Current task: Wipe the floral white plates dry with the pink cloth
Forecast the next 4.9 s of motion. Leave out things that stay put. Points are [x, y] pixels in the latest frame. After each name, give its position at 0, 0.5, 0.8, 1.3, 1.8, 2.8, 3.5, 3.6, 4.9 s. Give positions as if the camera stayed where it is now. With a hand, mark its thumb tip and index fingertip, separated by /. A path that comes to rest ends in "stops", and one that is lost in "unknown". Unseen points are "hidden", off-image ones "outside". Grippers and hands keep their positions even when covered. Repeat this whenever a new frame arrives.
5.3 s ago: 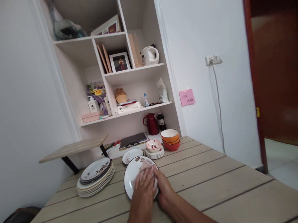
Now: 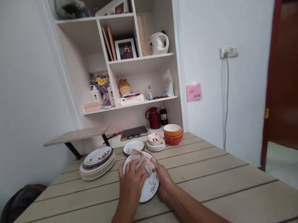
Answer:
white floral plate with dark rim: [141, 177] [147, 167] [142, 173] [149, 164] [142, 172] [140, 176] [149, 165] [148, 166] [150, 163]
pink cloth: [142, 162] [148, 167] [146, 164] [147, 167] [141, 161] [140, 163] [145, 165] stops
left hand: [142, 173]/[147, 162] [146, 177]/[150, 169] [144, 174]/[152, 164] [144, 174]/[149, 169] [139, 171]/[145, 161] [138, 171]/[143, 162] [145, 177]/[150, 166] [144, 177]/[151, 166] [144, 177]/[154, 170]
right hand: [149, 158]/[145, 159] [156, 154]/[150, 157] [152, 157]/[145, 159] [159, 154]/[151, 155] [152, 157]/[146, 158] [150, 159]/[143, 161] [159, 154]/[151, 156] [158, 155]/[150, 156] [159, 152]/[150, 153]

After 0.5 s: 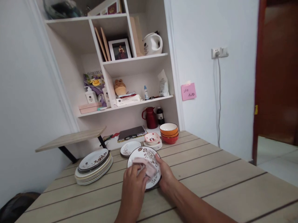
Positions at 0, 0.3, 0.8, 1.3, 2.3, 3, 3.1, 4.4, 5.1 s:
white floral plate with dark rim: [144, 168] [139, 174] [146, 164] [140, 173] [138, 177] [146, 166] [145, 166] [147, 163] [141, 173]
pink cloth: [145, 167] [143, 164] [144, 167] [138, 161] [137, 164] [142, 166] [143, 166] [144, 165] [142, 164]
left hand: [143, 177]/[147, 169] [141, 175]/[149, 164] [141, 175]/[146, 169] [136, 172]/[142, 161] [135, 173]/[140, 163] [142, 178]/[148, 166] [141, 178]/[148, 166] [141, 178]/[151, 170] [140, 179]/[149, 168]
right hand: [153, 154]/[147, 157] [149, 157]/[142, 160] [156, 154]/[148, 155] [149, 158]/[143, 159] [147, 160]/[140, 162] [155, 154]/[148, 156] [155, 155]/[147, 156] [156, 152]/[147, 153] [149, 157]/[143, 159]

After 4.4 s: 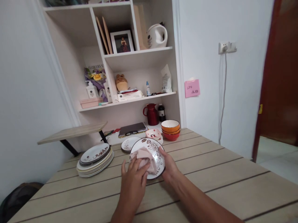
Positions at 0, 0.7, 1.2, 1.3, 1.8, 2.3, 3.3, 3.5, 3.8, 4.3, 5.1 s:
white floral plate with dark rim: [148, 159] [142, 168] [146, 161] [144, 163] [144, 166] [142, 168] [140, 171] [140, 170] [147, 161] [143, 166] [145, 162]
pink cloth: [145, 160] [142, 159] [146, 163] [148, 164] [136, 158] [146, 164] [142, 160] [137, 158] [142, 159] [142, 158] [145, 161]
left hand: [142, 173]/[151, 165] [141, 173]/[150, 163] [147, 175]/[155, 168] [149, 177]/[158, 168] [137, 170]/[143, 162] [147, 177]/[155, 166] [143, 173]/[150, 163] [138, 170]/[143, 160] [142, 173]/[149, 163] [141, 171]/[148, 161] [147, 174]/[154, 165]
right hand: [157, 148]/[148, 149] [150, 152]/[144, 154] [155, 149]/[146, 153] [153, 150]/[145, 155] [152, 152]/[145, 155] [151, 153]/[145, 156] [149, 155]/[143, 157] [150, 154]/[142, 157] [156, 148]/[147, 150] [152, 151]/[144, 154] [155, 150]/[146, 152]

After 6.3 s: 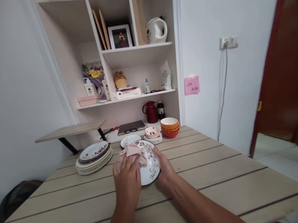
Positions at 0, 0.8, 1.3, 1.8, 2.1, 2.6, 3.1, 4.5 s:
white floral plate with dark rim: [143, 163] [136, 173] [141, 166] [140, 168] stops
pink cloth: [134, 154] [135, 156] [139, 156] [140, 159] [137, 158] [138, 158] [141, 160] [139, 158]
left hand: [136, 166]/[141, 157] [135, 166]/[140, 159] [140, 169]/[146, 160] [141, 171]/[147, 161] [137, 170]/[142, 160] [138, 171]/[144, 160] [143, 172]/[148, 162] [140, 169]/[145, 160]
right hand: [151, 148]/[143, 150] [146, 154]/[138, 156] [150, 150]/[142, 153] [149, 152]/[142, 155] stops

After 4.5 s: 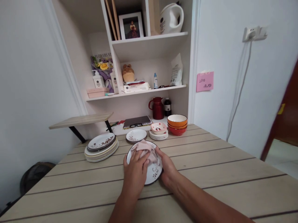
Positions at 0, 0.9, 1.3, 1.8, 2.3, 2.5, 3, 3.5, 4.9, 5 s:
white floral plate with dark rim: [144, 163] [147, 156] [147, 157] [151, 152] [145, 161] [146, 162] [148, 155] [146, 161] stops
pink cloth: [145, 151] [153, 157] [146, 151] [156, 156] [146, 151] [140, 150] [155, 156] [149, 153] [146, 153] [145, 152]
left hand: [145, 162]/[151, 154] [156, 168]/[163, 159] [148, 162]/[154, 153] [155, 167]/[163, 161] [146, 162]/[153, 154] [141, 159]/[145, 152] [154, 169]/[164, 162] [149, 164]/[157, 158] [146, 162]/[152, 156] [145, 161]/[151, 156]
right hand: [154, 148]/[147, 150] [158, 145]/[150, 148] [157, 144]/[149, 146] [162, 142]/[152, 146] [154, 146]/[147, 149] [154, 147]/[146, 149] [160, 144]/[151, 147] [156, 146]/[148, 149] stops

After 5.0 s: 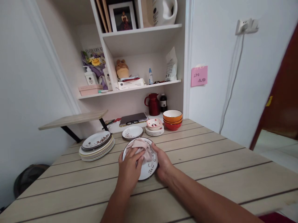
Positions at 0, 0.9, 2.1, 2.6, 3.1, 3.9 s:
white floral plate with dark rim: [140, 159] [143, 156] [141, 159] [142, 154] [147, 151] [146, 153]
pink cloth: [140, 149] [145, 150] [137, 148] [147, 151] [148, 155] [138, 152]
left hand: [141, 157]/[146, 152] [148, 164]/[153, 154] [139, 159]/[143, 150] [154, 170]/[155, 154] [155, 172]/[154, 157] [140, 161]/[142, 153]
right hand: [150, 144]/[142, 146] [153, 142]/[144, 145] [150, 144]/[142, 146] [150, 145]/[147, 145] [153, 146]/[153, 144] [152, 145]/[151, 143]

